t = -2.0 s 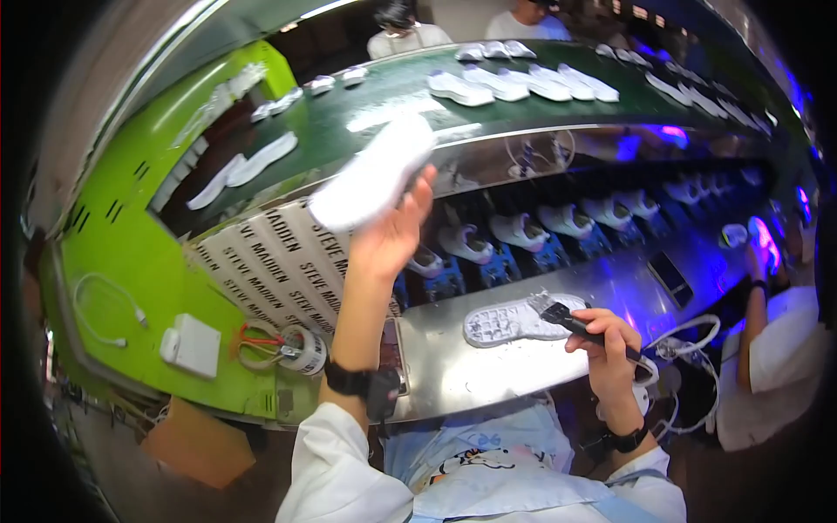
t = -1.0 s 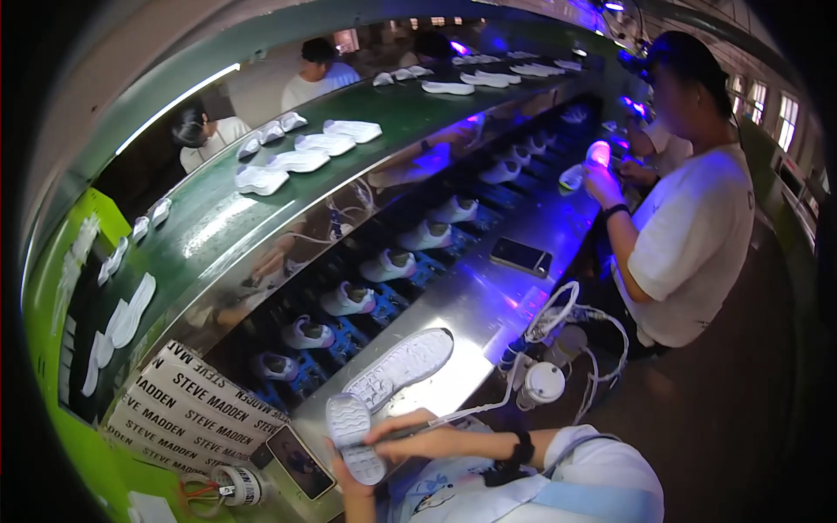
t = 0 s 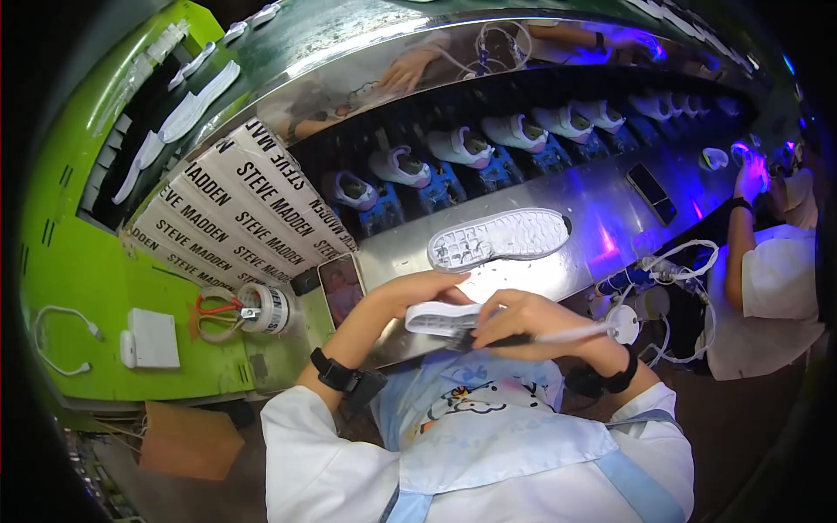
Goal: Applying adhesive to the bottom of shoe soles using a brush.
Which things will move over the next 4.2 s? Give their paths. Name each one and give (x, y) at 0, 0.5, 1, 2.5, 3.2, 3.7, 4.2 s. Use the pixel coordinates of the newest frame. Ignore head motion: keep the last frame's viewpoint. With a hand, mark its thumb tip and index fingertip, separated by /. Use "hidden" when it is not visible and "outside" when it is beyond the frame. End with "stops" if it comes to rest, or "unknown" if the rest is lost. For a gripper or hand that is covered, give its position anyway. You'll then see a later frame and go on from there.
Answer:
black glue brush with hose: (500, 340) (443, 321) (478, 309) (568, 273) (492, 321) (474, 359) (531, 343)
white shoe sole: (447, 319) (428, 262) (447, 266) (198, 85) stops
white shoe sole: hidden hidden hidden outside (449, 304) (450, 289) (462, 311)
left hand: (470, 278)/(476, 293) (403, 266)/(439, 241) (412, 258)/(463, 245) outside (411, 292)/(453, 283) (411, 261)/(460, 265) (454, 245)/(481, 294)
right hand: (498, 352)/(480, 346) (450, 336)/(440, 321) (474, 318)/(466, 322) (558, 288)/(567, 264) (476, 322)/(470, 307) (475, 369)/(455, 360) (528, 360)/(512, 344)

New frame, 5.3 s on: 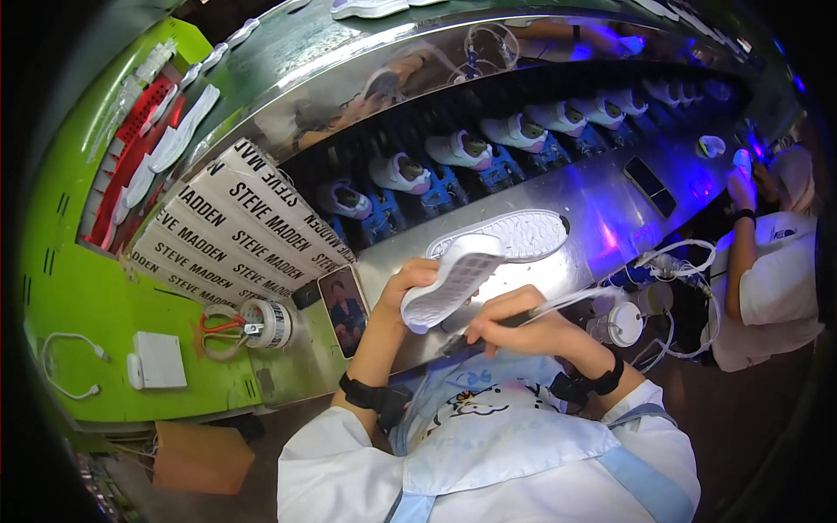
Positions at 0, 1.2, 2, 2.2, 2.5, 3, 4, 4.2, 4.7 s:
black glue brush with hose: (497, 327) (561, 249) (471, 323) (466, 335) (472, 360) (523, 318) (525, 346) (532, 340) (602, 250)
white shoe sole: (451, 281) (198, 101) stops
white shoe sole: hidden outside (443, 307) (432, 296) (454, 295) (458, 299) (491, 281) (493, 291) (254, 45)
left hand: (426, 278)/(465, 271) outside/(362, 16) (404, 305)/(440, 291) (398, 298)/(433, 283) (421, 270)/(460, 275) (421, 245)/(464, 271) (455, 256)/(497, 264) (493, 268)/(504, 276) (333, 72)/(382, 54)
right hand: (483, 337)/(475, 339) (555, 266)/(559, 243) (464, 332)/(455, 316) (459, 344)/(450, 327) (478, 363)/(459, 352) (526, 336)/(511, 319) (506, 347)/(499, 339) (514, 343)/(506, 340) (634, 253)/(601, 255)

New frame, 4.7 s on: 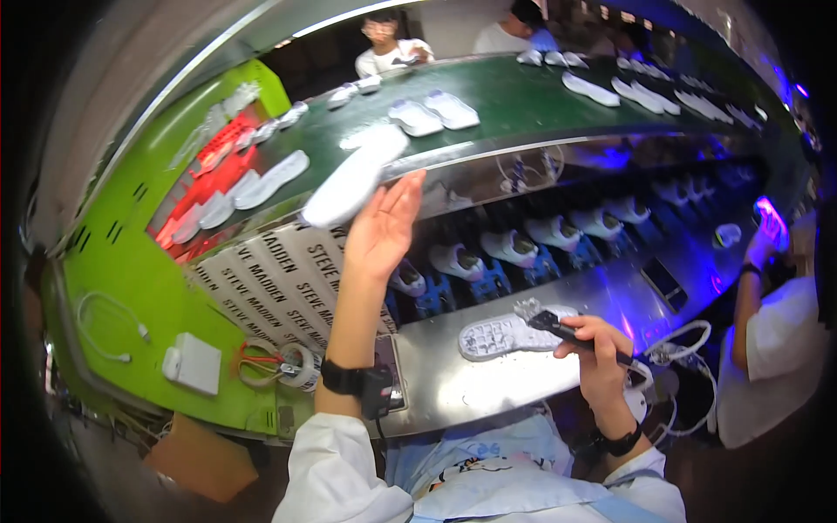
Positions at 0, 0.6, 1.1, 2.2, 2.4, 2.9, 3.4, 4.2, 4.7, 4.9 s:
black glue brush with hose: (575, 335) (577, 348) (567, 356) (504, 408) (535, 389) (499, 381) (518, 413) (595, 343) (612, 349) (604, 354)
white shoe sole: (354, 175) (293, 184) (257, 191) stops
white shoe sole: (415, 118) (367, 144) (380, 252) (480, 393) (486, 378) (463, 352) (498, 361) (366, 154) (311, 155) (311, 155)
white shoe sole: (451, 110) (451, 110) (451, 110) (451, 110) (451, 110) (451, 110) (451, 110) (420, 108) (406, 108) (425, 250)
left hand: (393, 187)/(428, 178) (357, 150)/(352, 152) (361, 253)/(371, 232) (500, 368)/(506, 380) (467, 336)/(496, 356) (442, 348)/(474, 331) (483, 343)/(518, 349) (416, 174)/(451, 168) (390, 121)/(378, 116) (408, 265)/(430, 238)
right hand: (601, 335)/(575, 338) (575, 358)/(579, 342) (563, 371)/(564, 352) (507, 423)/(492, 417) (530, 409)/(518, 397) (494, 392)/(486, 380) (512, 409)/(504, 406) (621, 342)/(598, 343) (604, 365)/(606, 343) (598, 367)/(596, 348)

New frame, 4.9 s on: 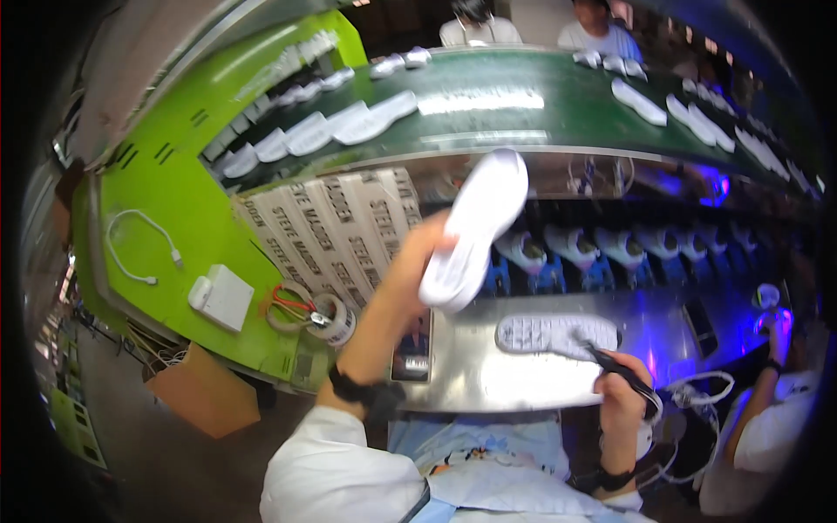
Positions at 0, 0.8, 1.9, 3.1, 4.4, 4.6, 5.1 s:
black glue brush with hose: (615, 367) (509, 409) (516, 410) (608, 373) (582, 392) (557, 375) (531, 403)
white shoe sole: (475, 229) (506, 352) (494, 341) (545, 354) (386, 106) stops
white shoe sole: (638, 102) (638, 102) (638, 102) (638, 102) (498, 304) (512, 365) (518, 340)
left hand: (452, 241)/(477, 219) (475, 328)/(510, 338) (473, 328)/(514, 322) (548, 341)/(557, 337) (447, 305)/(481, 290) (475, 351)/(507, 355) (485, 330)/(520, 331)
right hand: (606, 378)/(608, 360) (503, 415)/(491, 402) (511, 401)/(502, 396) (605, 382)/(593, 379) (573, 401)/(567, 381) (535, 392)/(535, 373) (527, 411)/(518, 397)

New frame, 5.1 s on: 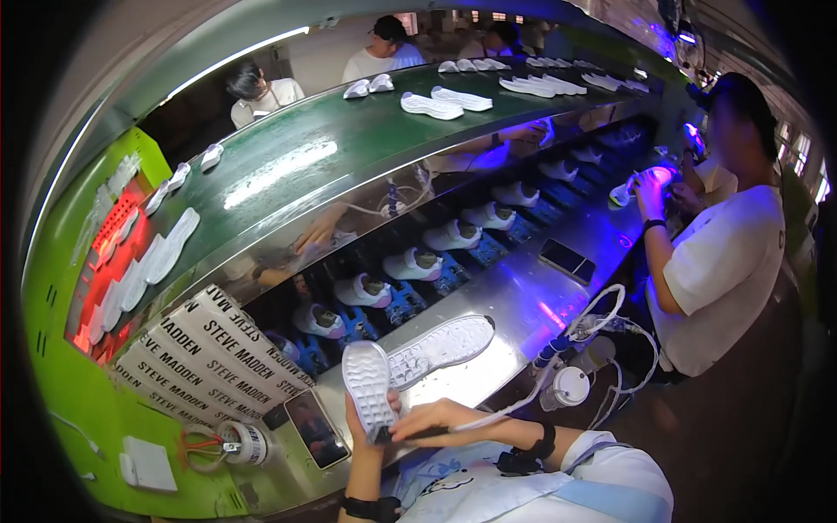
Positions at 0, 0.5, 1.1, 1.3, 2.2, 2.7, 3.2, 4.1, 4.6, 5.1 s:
black glue brush with hose: (416, 433) (455, 434) (423, 407) (430, 409) (468, 398) (501, 340) (535, 344) (441, 417) (453, 419) (466, 387)
white shoe sole: (370, 390) (402, 425) (389, 385) (384, 377) (421, 385) (204, 236) stops
white shoe sole: (430, 106) (430, 106) (430, 106) (430, 106) (430, 106) (430, 106) (425, 117) (407, 401) (435, 384) (421, 373)
left hand: (348, 392)/(379, 377) (407, 392)/(419, 403) (369, 387)/(395, 362) (362, 377)/(398, 352) (430, 369)/(439, 367) (300, 204)/(328, 187) (428, 122)/(410, 111) (385, 406)/(412, 391) (409, 375)/(432, 374) (392, 375)/(421, 356)
right hand: (418, 441)/(401, 434) (448, 436)/(434, 431) (422, 412)/(412, 401) (428, 413)/(421, 416) (469, 400)/(461, 404) (523, 330)/(501, 337) (530, 353)/(530, 337) (435, 429)/(423, 419) (458, 433)/(441, 427) (468, 394)/(456, 383)

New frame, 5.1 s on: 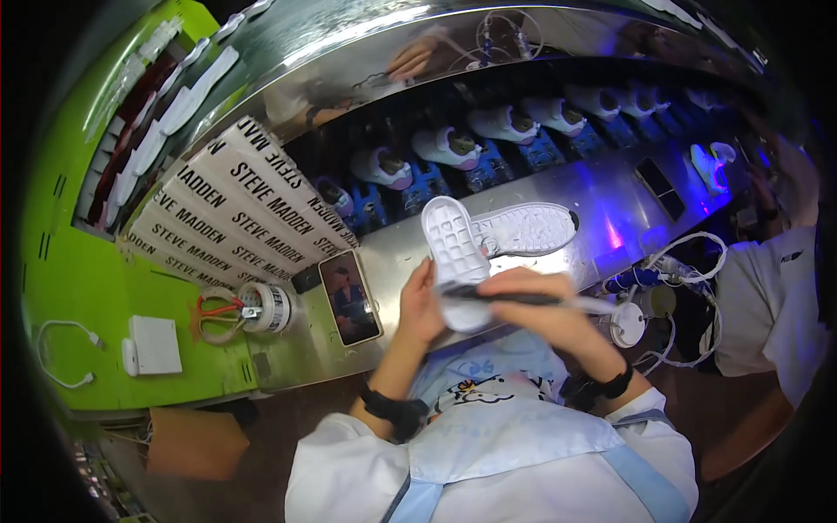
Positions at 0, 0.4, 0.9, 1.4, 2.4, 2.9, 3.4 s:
black glue brush with hose: (504, 297) (473, 295) (491, 331) (513, 331) (620, 268) (576, 267) (489, 326)
white shoe sole: (455, 261) (429, 261) (462, 272) (479, 284) (198, 68) stops
white shoe sole: hidden hidden hidden hidden outside (360, 117) (449, 294)
left hand: (421, 257)/(459, 240) (401, 264)/(438, 238) (436, 258)/(479, 252) (484, 259)/(492, 266) outside (353, 71)/(374, 67) (414, 291)/(457, 279)
right hand: (504, 306)/(493, 288) (468, 320)/(457, 301) (491, 336)/(480, 330) (512, 330)/(503, 329) (607, 276)/(617, 251) (581, 282)/(574, 254) (479, 338)/(469, 318)

